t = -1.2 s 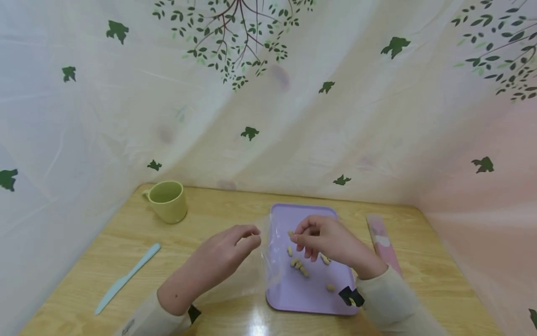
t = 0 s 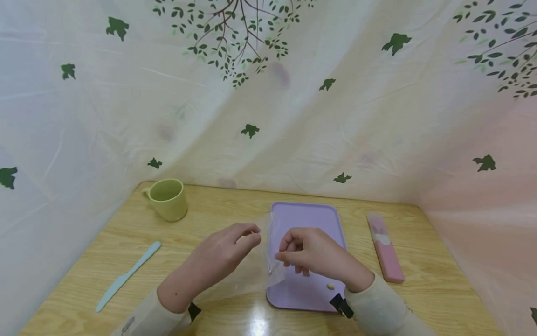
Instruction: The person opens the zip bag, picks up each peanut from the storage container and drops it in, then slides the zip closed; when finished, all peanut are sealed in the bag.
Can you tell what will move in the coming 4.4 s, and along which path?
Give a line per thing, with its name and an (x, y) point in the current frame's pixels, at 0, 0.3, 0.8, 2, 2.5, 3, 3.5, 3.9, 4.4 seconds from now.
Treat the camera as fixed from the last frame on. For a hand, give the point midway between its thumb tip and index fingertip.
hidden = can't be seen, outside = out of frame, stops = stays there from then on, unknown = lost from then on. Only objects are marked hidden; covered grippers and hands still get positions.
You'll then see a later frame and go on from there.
peanut in shell: (326, 256) (326, 256) (326, 256) (326, 256) (325, 257) (325, 251) (314, 235) (294, 239) (284, 246)
right hand: (279, 257) (282, 250) (307, 221) (327, 257) (326, 258) (326, 249) (313, 233) (298, 237) (285, 247)

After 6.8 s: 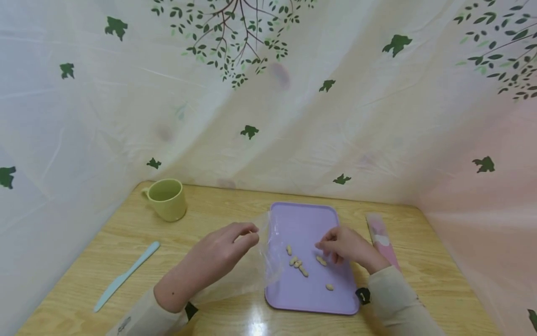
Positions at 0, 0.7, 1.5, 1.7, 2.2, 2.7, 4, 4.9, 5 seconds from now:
peanut in shell: (321, 260) (321, 261) (319, 261) (318, 258) (310, 238) (299, 231) hidden hidden hidden
right hand: (320, 248) (323, 261) (321, 262) (320, 259) (311, 239) (300, 233) (278, 249) (297, 227) (298, 225)

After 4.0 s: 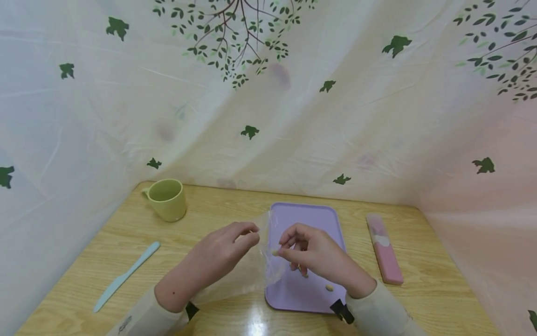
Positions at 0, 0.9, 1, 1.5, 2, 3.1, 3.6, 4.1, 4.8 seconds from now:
peanut in shell: (289, 250) (289, 250) (289, 250) (289, 250) (289, 250) (288, 251) (289, 242) (288, 234) (283, 244)
right hand: (279, 250) (298, 227) (299, 226) (298, 219) (294, 235) (289, 252) (291, 243) (289, 232) (282, 242)

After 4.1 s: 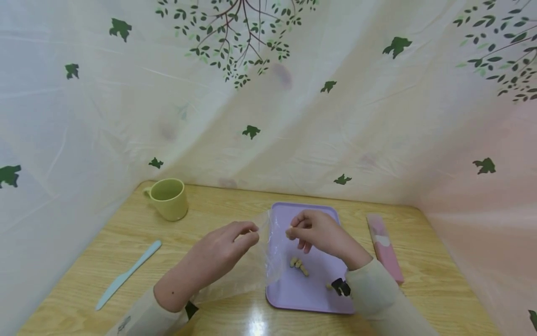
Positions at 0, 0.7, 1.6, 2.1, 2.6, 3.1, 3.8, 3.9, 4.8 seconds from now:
right hand: (290, 231) (282, 240) (280, 244) (289, 233) (295, 240) (295, 255) (292, 262) (292, 262) (298, 251)

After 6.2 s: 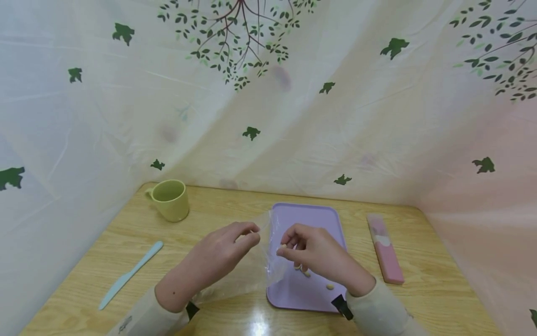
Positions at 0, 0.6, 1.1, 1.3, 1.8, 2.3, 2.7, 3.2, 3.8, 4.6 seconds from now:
peanut in shell: (306, 273) (306, 273) (306, 273) (306, 273) (306, 273) (306, 273) (305, 272) (305, 273) (306, 265) (301, 246)
right hand: (280, 251) (279, 252) (292, 238) (298, 233) (305, 246) (305, 267) (306, 272) (306, 272) (306, 263) (300, 247)

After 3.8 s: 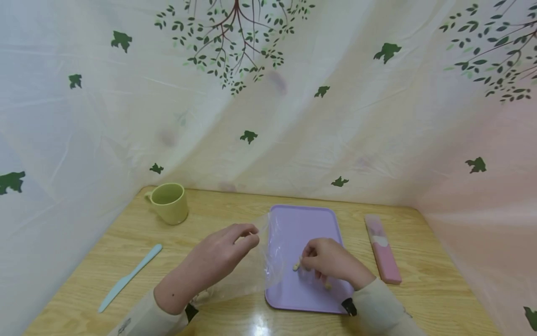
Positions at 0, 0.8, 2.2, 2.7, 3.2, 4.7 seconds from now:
peanut in shell: (304, 266) (299, 247) hidden hidden hidden hidden
right hand: (304, 264) (298, 248) (282, 254) (288, 245) (297, 237) (296, 268)

